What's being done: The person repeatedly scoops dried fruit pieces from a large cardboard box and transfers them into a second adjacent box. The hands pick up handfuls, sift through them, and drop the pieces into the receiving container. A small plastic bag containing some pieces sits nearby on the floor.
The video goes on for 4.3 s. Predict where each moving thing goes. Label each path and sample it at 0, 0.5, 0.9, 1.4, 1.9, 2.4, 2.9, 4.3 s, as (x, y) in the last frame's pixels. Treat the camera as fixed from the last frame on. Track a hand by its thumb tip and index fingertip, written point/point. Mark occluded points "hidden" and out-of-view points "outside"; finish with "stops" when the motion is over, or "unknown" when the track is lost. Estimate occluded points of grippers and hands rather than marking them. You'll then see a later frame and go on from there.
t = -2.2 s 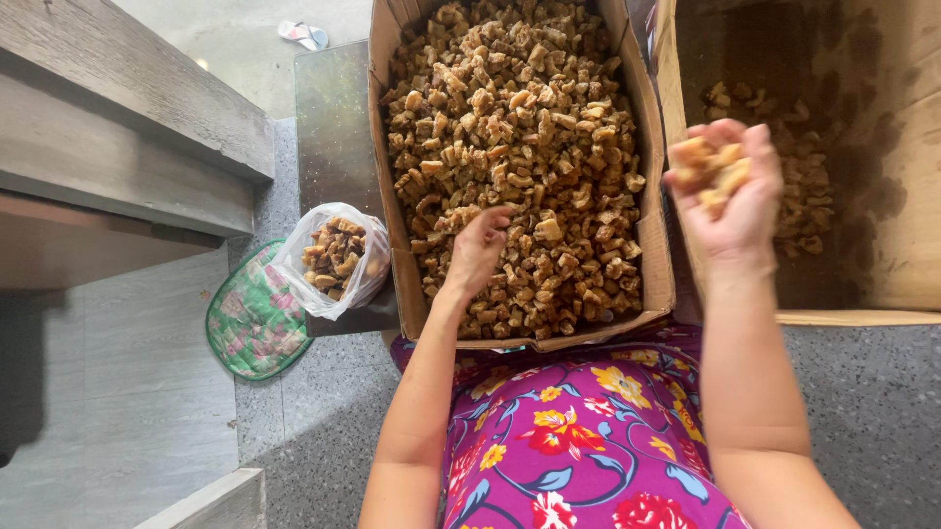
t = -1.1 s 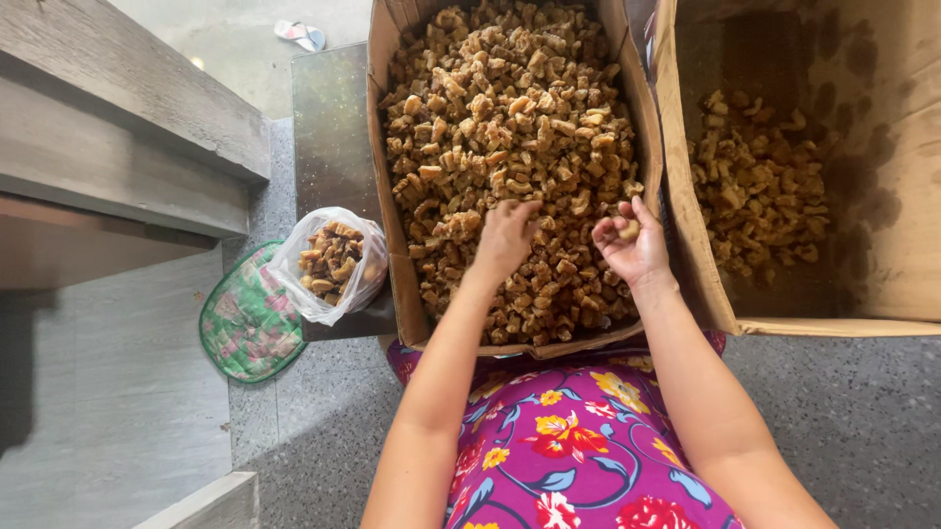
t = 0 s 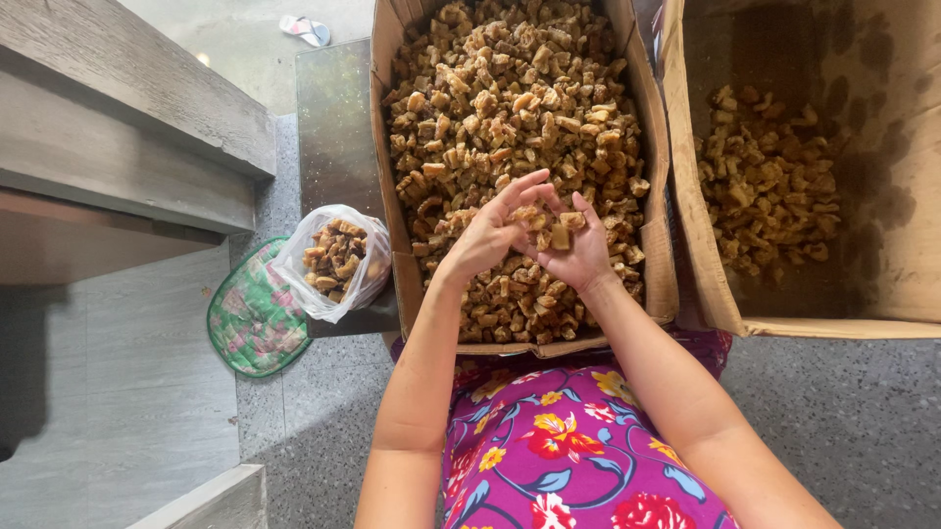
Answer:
handful of dried fruit pieces: (551, 228) (550, 229) (559, 224) (537, 250) (538, 250) (547, 245) (552, 231) (543, 222)
left hand: (518, 234)/(543, 173) (533, 206)/(537, 163) (533, 233)/(533, 220) (518, 220)/(518, 211) (523, 221)/(521, 209) (538, 229)/(536, 218) (530, 228)/(539, 202) (524, 209)/(541, 218)
right hand: (579, 194)/(545, 191) (579, 197)/(536, 189) (585, 196)/(546, 193) (537, 217)/(526, 226) (538, 214)/(525, 222) (554, 215)/(545, 230) (581, 201)/(538, 204) (571, 188)/(525, 198)

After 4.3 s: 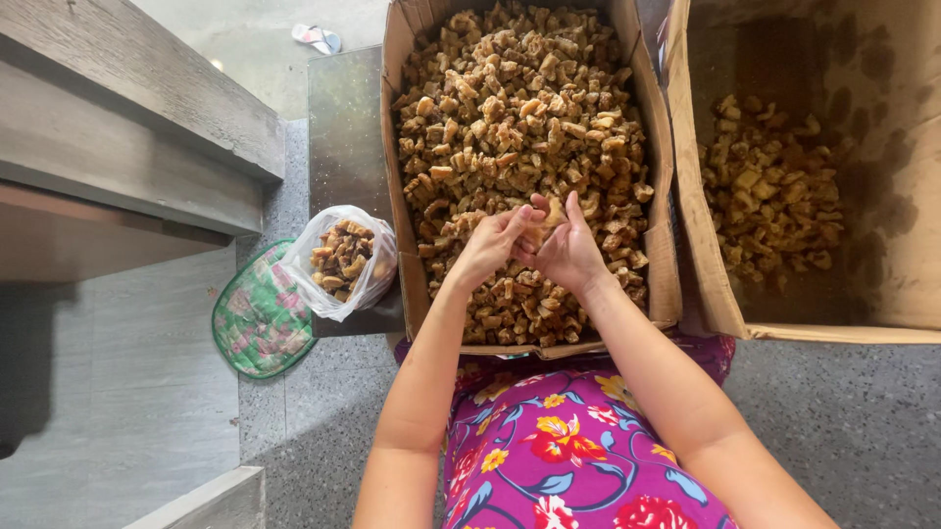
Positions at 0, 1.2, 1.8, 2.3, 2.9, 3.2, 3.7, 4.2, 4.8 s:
handful of dried fruit pieces: (547, 220) (520, 225) (524, 232) (536, 233) (537, 233) (521, 227) (516, 229) (542, 230) (536, 221)
left hand: (528, 207)/(545, 216) (509, 219)/(519, 210) (525, 232)/(532, 227) (510, 226)/(526, 217) (505, 208)/(511, 195) (507, 205)/(512, 199) (493, 200)/(515, 210) (516, 222)/(523, 220) (526, 221)/(518, 217)
right hand: (575, 186)/(529, 196) (538, 218)/(529, 206) (537, 232)/(525, 223) (564, 210)/(547, 203) (588, 200)/(560, 211) (546, 213)/(533, 217) (531, 234)/(517, 226) (568, 218)/(549, 204) (546, 227)/(543, 209)

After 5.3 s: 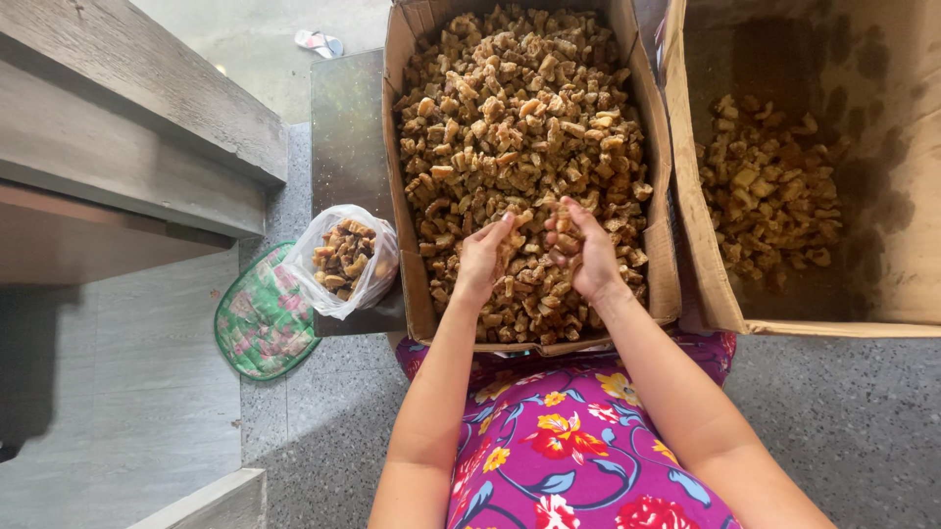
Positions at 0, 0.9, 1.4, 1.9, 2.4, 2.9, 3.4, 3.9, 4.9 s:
handful of dried fruit pieces: (559, 231) (541, 243) (540, 238) (549, 238) (547, 240) (538, 241) (536, 249) (537, 238) (533, 236)
left hand: (513, 209)/(521, 214) (527, 222)/(516, 220) (513, 210)/(523, 205) (489, 203)/(512, 197) (527, 238)/(517, 217) (514, 220)/(515, 227) (527, 229)/(515, 226) (516, 231)/(520, 227) (525, 233)/(525, 222)
right hand: (575, 206)/(558, 201) (546, 216)/(532, 228) (557, 214)/(536, 216) (577, 206)/(538, 211) (571, 210)/(536, 209) (552, 225)/(533, 219) (534, 232)/(526, 232) (553, 224)/(531, 220) (538, 229)/(524, 225)

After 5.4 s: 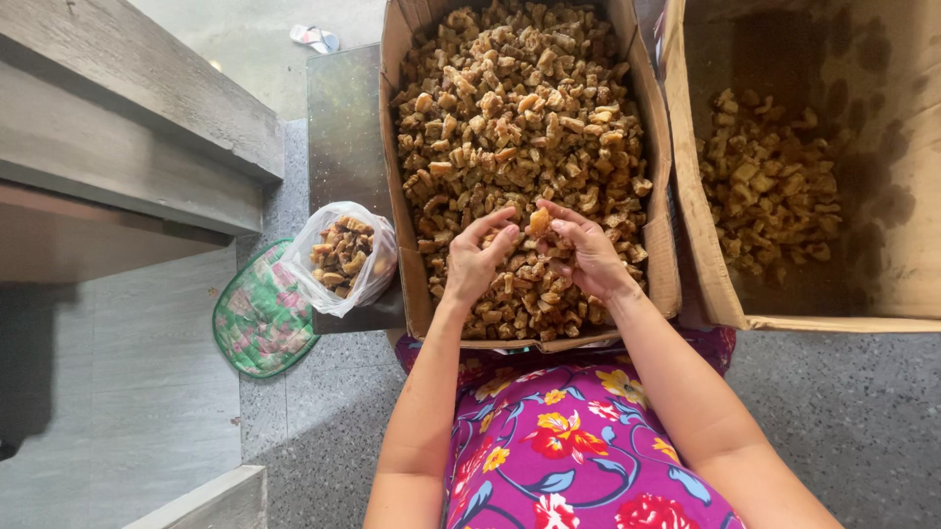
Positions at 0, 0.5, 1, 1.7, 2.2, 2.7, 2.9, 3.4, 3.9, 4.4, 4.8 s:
handful of dried fruit pieces: (547, 232) (530, 227) (528, 226) (562, 233) (569, 238) (798, 125) hidden hidden hidden hidden hidden
handful of dried fruit pieces: hidden hidden hidden hidden (498, 248) (515, 236) (525, 234) (529, 221) (534, 230) stops
left hand: (515, 231)/(512, 207) (519, 227)/(520, 223) (519, 223)/(521, 219) (527, 223)/(529, 210) (476, 219)/(503, 226) (496, 216)/(514, 202) (505, 213)/(523, 201) (507, 222)/(515, 207) (533, 233)/(529, 218) (532, 231)/(533, 220) (516, 224)/(526, 216)
right hand: (555, 221)/(540, 202) (533, 235)/(527, 229) (533, 230)/(523, 228) (590, 200)/(550, 191) (604, 192)/(560, 195) (891, 46)/(877, 58) (776, 76)/(806, 60) (549, 224)/(538, 210) (546, 239)/(535, 232) (545, 238)/(537, 221) (564, 230)/(558, 220)

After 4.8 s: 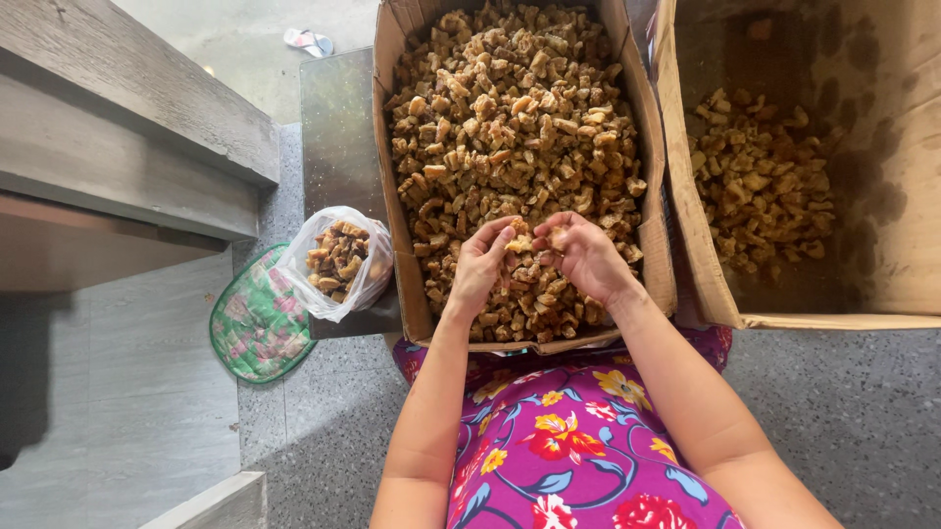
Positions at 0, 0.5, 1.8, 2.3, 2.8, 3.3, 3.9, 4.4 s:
handful of dried fruit pieces: (525, 238) (521, 234) (537, 249) (552, 241) (541, 247) (554, 239) (549, 253) (530, 241)
left hand: (510, 227)/(520, 219) (506, 221)/(518, 211) (498, 204)/(499, 187) (538, 249)/(538, 224) (534, 244)/(529, 220) (528, 232)/(533, 218) (501, 222)/(509, 205) (502, 214)/(518, 214)
right hand: (558, 233)/(552, 223) (534, 237)/(529, 228) (550, 217)/(526, 222) (568, 208)/(538, 212) (543, 227)/(536, 223) (571, 214)/(549, 213) (566, 219)/(553, 233) (538, 233)/(524, 232)

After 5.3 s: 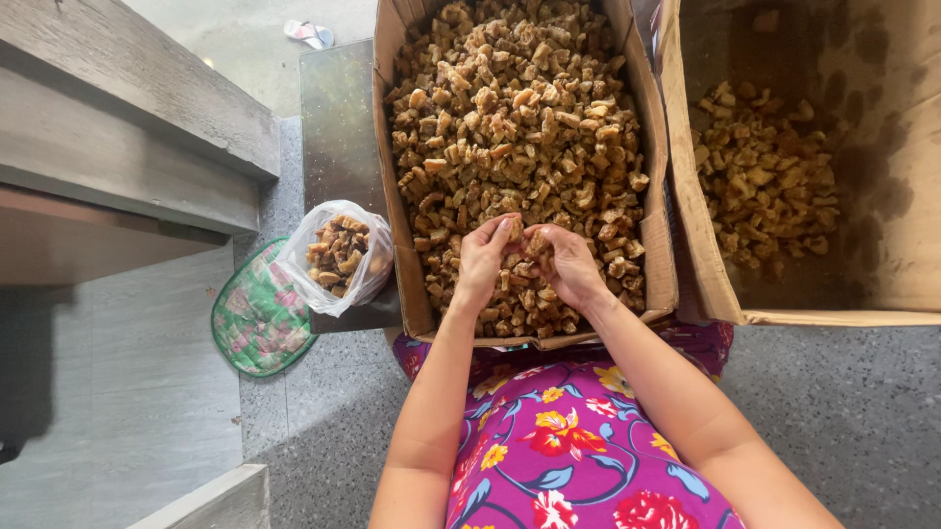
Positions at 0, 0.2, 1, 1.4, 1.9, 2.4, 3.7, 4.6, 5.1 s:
handful of dried fruit pieces: (529, 241) (541, 246) (813, 167) hidden hidden hidden hidden hidden hidden
handful of dried fruit pieces: hidden hidden hidden (528, 249) (529, 225) (542, 228) (524, 231) (517, 237) (529, 235)
left hand: (510, 216)/(523, 210) (501, 214)/(516, 203) (554, 296)/(558, 258) (514, 257)/(530, 228) (537, 237)/(536, 185) (518, 194)/(535, 176) (509, 218)/(522, 204) (498, 208)/(518, 222) (520, 218)/(517, 220)
right hand: (547, 228)/(529, 232) (570, 212)/(536, 218) (848, 105)/(910, 68) (631, 176)/(629, 164) (564, 196)/(530, 211) (572, 194)/(532, 194) (548, 227)/(535, 221) (536, 246)/(526, 240) (525, 235)/(521, 224)

